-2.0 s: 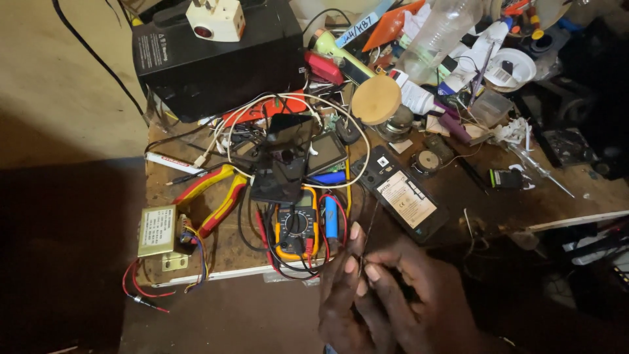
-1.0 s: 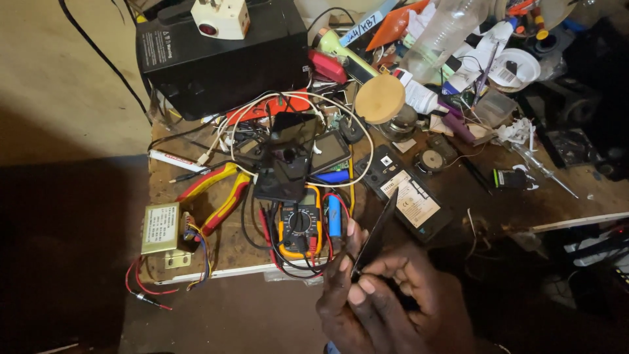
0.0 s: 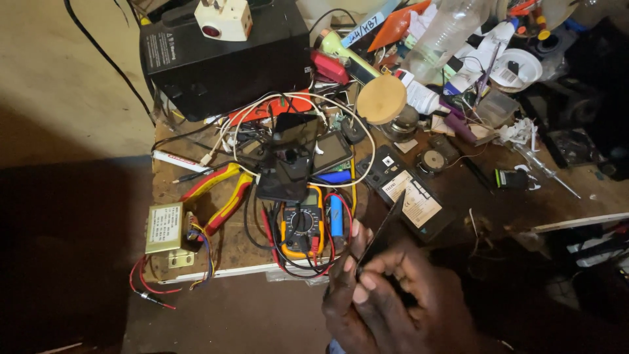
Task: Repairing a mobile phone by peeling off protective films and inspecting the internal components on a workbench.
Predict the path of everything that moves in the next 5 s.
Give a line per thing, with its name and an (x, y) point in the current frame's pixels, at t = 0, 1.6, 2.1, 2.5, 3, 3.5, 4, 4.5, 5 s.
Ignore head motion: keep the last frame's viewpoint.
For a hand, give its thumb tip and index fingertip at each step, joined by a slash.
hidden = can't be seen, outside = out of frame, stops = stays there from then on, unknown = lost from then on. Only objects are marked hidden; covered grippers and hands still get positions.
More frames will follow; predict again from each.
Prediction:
dark phone back cover: (381, 234) (383, 229) (388, 239) (387, 236) (385, 236) (386, 236) (396, 249) (356, 257) (349, 259)
left hand: (366, 284)/(348, 256) (338, 258)/(349, 234) (320, 257)/(315, 230) (319, 250)/(311, 227) (315, 250)/(303, 229) (313, 249)/(306, 235) (324, 248)/(309, 231) (377, 249)/(384, 228) (370, 250)/(373, 218)
right hand: (368, 277)/(369, 281) (372, 263)/(374, 271) (447, 273)/(429, 263) unknown

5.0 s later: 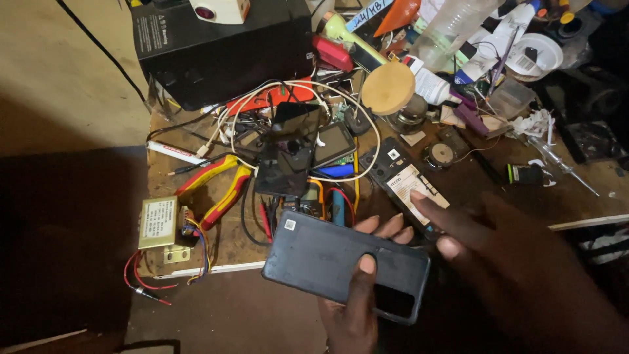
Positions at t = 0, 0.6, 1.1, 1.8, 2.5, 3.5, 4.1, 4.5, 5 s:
dark phone back cover: (347, 265) (342, 267) (343, 269) (340, 269) (360, 266) (375, 255) (349, 259) (353, 261) (381, 269)
left hand: (370, 257)/(374, 220) (367, 258)/(373, 224) (369, 263)/(377, 228) (366, 263)/(373, 226) (396, 267)/(380, 230) (377, 289)/(367, 242) (335, 279)/(371, 208) (303, 279)/(356, 216) (432, 279)/(344, 210)
right hand: (445, 241)/(417, 197) (414, 267)/(416, 258) (412, 260)/(415, 260) (409, 254)/(408, 248) (417, 246)/(417, 249) (435, 239)/(435, 232) (441, 276)/(415, 237) (436, 261)/(420, 237) (407, 308)/(408, 269)

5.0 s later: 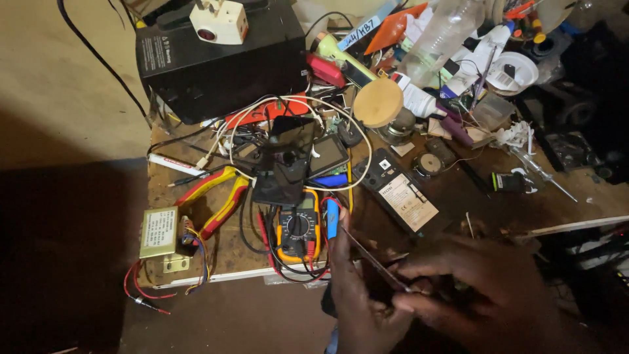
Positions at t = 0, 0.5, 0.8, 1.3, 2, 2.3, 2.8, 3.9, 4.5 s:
dark phone back cover: (375, 270) (381, 257) (376, 270) (400, 301) (365, 271) (354, 274) (352, 276) (361, 275) (359, 272)
left hand: (422, 280)/(340, 216) (399, 278)/(336, 229) (412, 287)/(337, 239) (414, 280)/(380, 242) (356, 278)/(337, 224) (366, 266)/(350, 224) (347, 251)/(359, 224) (372, 275)/(347, 227) (370, 273)/(348, 227)
right hand: (399, 307)/(400, 270) (421, 260)/(426, 258) (411, 301)/(420, 294) (426, 321)/(421, 299) (426, 246)/(402, 223) (389, 277)/(370, 258) (380, 268)/(361, 260) (376, 268)/(374, 268) (376, 285)/(369, 280)

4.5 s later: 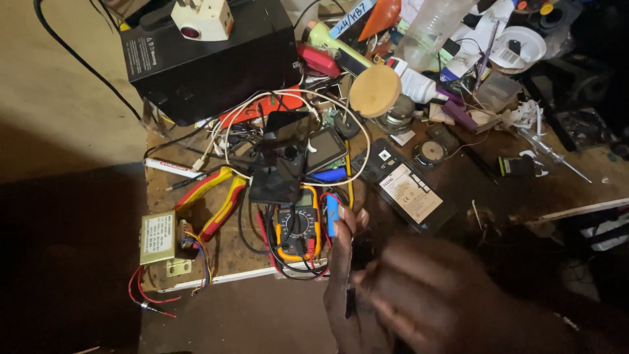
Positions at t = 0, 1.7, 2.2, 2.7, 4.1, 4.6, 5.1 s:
right hand: (368, 289)/(361, 283) (367, 276)/(354, 256) (366, 258)/(361, 247) (371, 260)/(362, 248) (365, 279)/(359, 270) (364, 261)/(359, 253) (368, 257)/(367, 260)

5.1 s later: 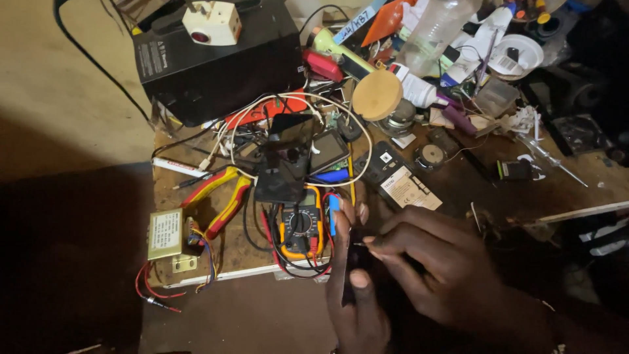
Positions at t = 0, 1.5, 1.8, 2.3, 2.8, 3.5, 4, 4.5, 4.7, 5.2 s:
dark phone back cover: (350, 267) (350, 272) (353, 274) (360, 277) (356, 273) (356, 272) (353, 274) (358, 271) (353, 272) (360, 272)
left hand: (360, 277)/(339, 216) (359, 279)/(345, 222) (362, 276)/(349, 223) (368, 278)/(355, 227) (363, 275)/(349, 225) (364, 277)/(349, 225) (362, 272)/(348, 227) (366, 270)/(351, 226) (364, 276)/(347, 222) (368, 270)/(348, 219)
right hand: (373, 251)/(372, 253) (376, 268)/(363, 256) (373, 260)/(369, 253) (391, 254)/(374, 247) (384, 266)/(370, 255) (386, 263)/(369, 251) (374, 276)/(364, 264) (375, 275)/(365, 267) (366, 281)/(355, 276) (373, 256)/(369, 253)

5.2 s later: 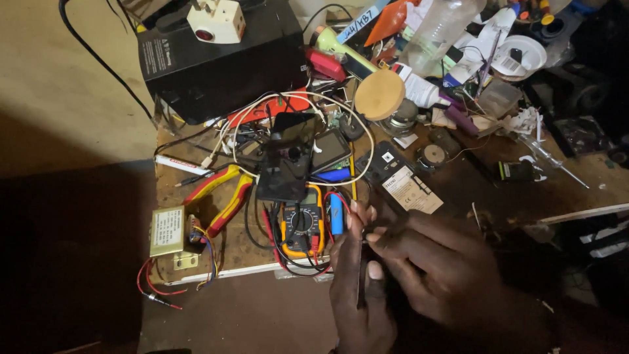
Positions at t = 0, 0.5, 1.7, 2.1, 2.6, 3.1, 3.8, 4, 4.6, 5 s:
right hand: (375, 254)/(370, 251) (372, 279)/(361, 270) (378, 270)/(371, 268) (378, 264)/(371, 264) (378, 283)/(363, 269) (376, 299)/(367, 288) (383, 285)/(367, 272) (381, 276)/(368, 268) (373, 294)/(370, 286) (379, 271)/(374, 270)

